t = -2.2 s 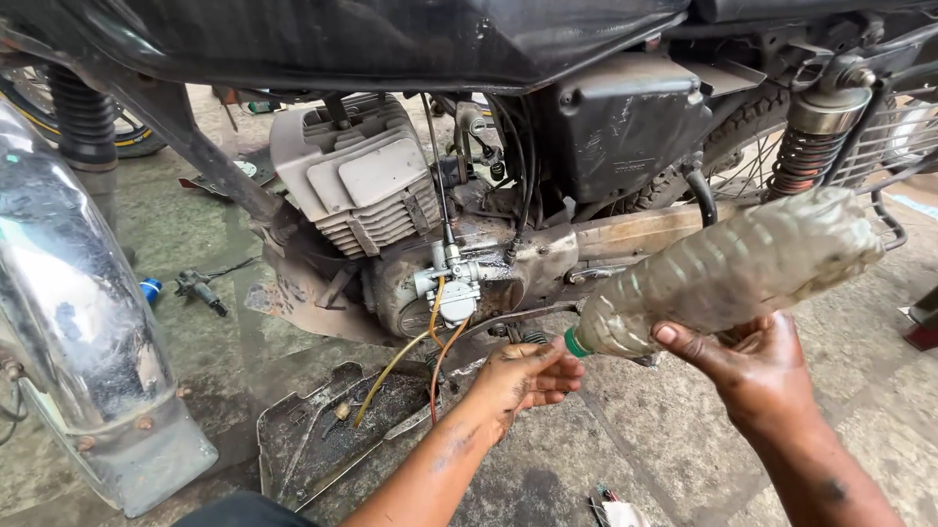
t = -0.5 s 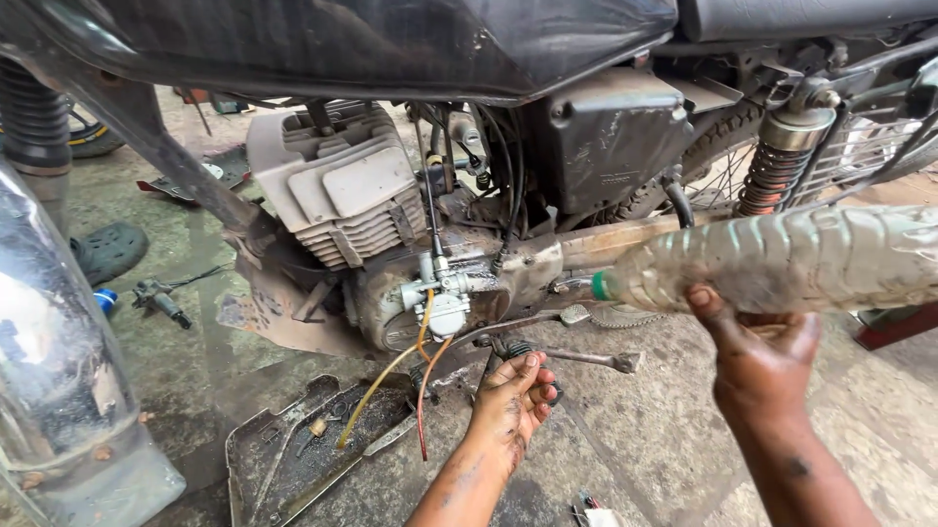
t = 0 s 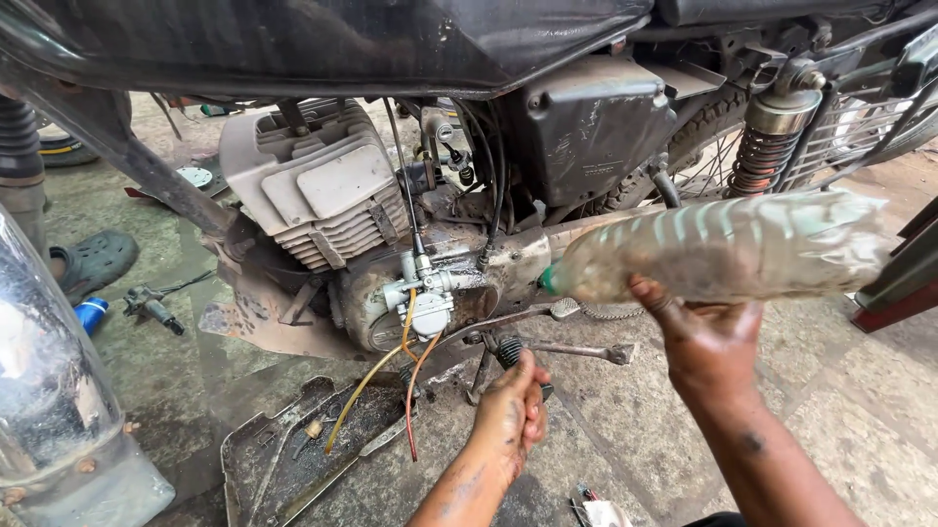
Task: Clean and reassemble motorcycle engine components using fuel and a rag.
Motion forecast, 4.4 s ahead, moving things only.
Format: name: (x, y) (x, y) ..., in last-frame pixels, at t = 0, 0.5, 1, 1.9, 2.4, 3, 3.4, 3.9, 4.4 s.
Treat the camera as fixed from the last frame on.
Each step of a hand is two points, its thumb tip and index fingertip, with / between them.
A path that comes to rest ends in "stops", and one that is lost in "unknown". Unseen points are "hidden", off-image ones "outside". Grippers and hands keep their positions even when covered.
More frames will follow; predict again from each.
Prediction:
clear plastic bottle with green cap: (718, 252) (670, 280) (645, 292) (580, 343) (650, 322) (514, 477) stops
dirty white rag: (604, 514) (604, 514) (604, 514) (604, 514) (604, 514) (604, 514) (603, 485) (619, 416) (525, 430)
left hand: (522, 353)/(544, 377) (481, 333)/(514, 326) (479, 337)/(511, 333) (490, 356)/(510, 354) (491, 353)/(505, 338) (544, 361)/(566, 360) (542, 349)/(588, 363) (574, 427)/(591, 436) (557, 451)/(585, 431)
right hand: (646, 283)/(676, 253) (626, 312)/(640, 294) (609, 322)/(628, 298) (557, 384)/(575, 310) (655, 333)/(649, 339) (561, 466)/(566, 462) (609, 499)/(625, 507) (617, 465)/(601, 460) (532, 420)/(522, 342)

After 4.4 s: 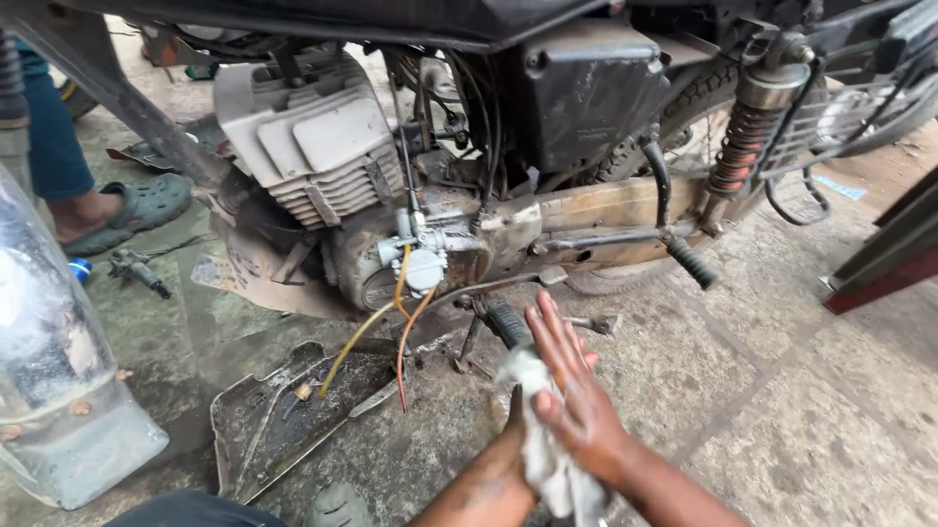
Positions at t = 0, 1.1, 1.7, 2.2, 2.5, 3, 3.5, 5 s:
dirty white rag: (542, 436) (532, 429) (512, 452) (503, 396) (613, 349) (531, 338) (693, 423) (564, 346)
left hand: (548, 443)/(577, 422) (497, 323)/(532, 320) (489, 329)/(484, 283) (589, 405)/(584, 289) (569, 332)/(544, 287) (507, 308)/(537, 298) (691, 506)/(731, 479) (480, 309)/(603, 330)
right hand: (526, 411)/(516, 326) (558, 412)/(542, 328) (559, 361)/(516, 359) (577, 351)/(546, 358) (613, 354)/(596, 330) (550, 414)/(544, 371) (539, 437)/(504, 392) (554, 358)/(559, 324)

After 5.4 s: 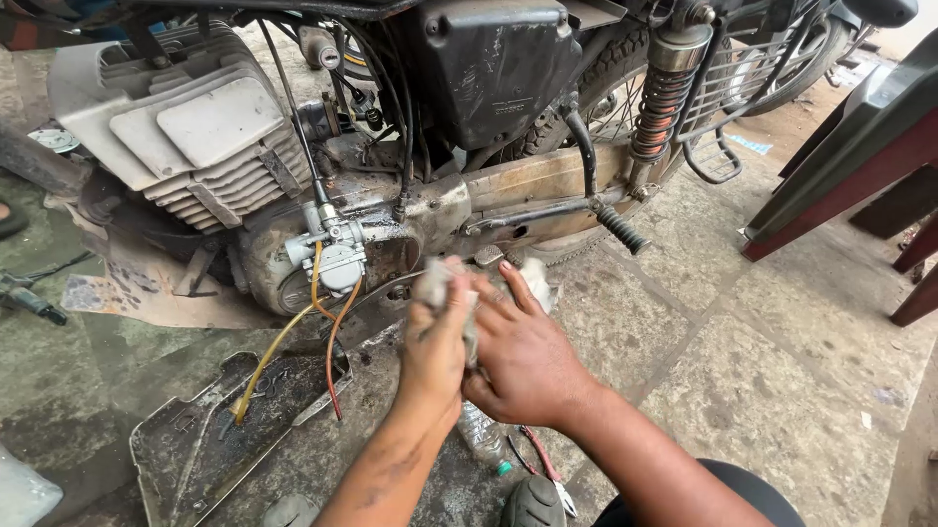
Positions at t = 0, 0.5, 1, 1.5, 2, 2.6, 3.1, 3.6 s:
dirty white rag: (476, 297) (497, 333) (388, 286) (579, 339) (407, 422) (411, 419) (433, 385) (496, 404)
left hand: (424, 279)/(456, 263) (496, 316)/(534, 325) (383, 271)/(406, 253) (565, 410)/(579, 281) (357, 292)/(440, 240) (506, 329)/(504, 325) (469, 301)/(422, 243) (489, 315)/(480, 241)
right hand: (477, 357)/(457, 301) (485, 424)/(479, 417) (481, 442)/(453, 322) (599, 315)/(574, 311) (420, 457)/(409, 372) (410, 420)/(417, 394) (420, 403)/(448, 298) (477, 373)/(461, 352)

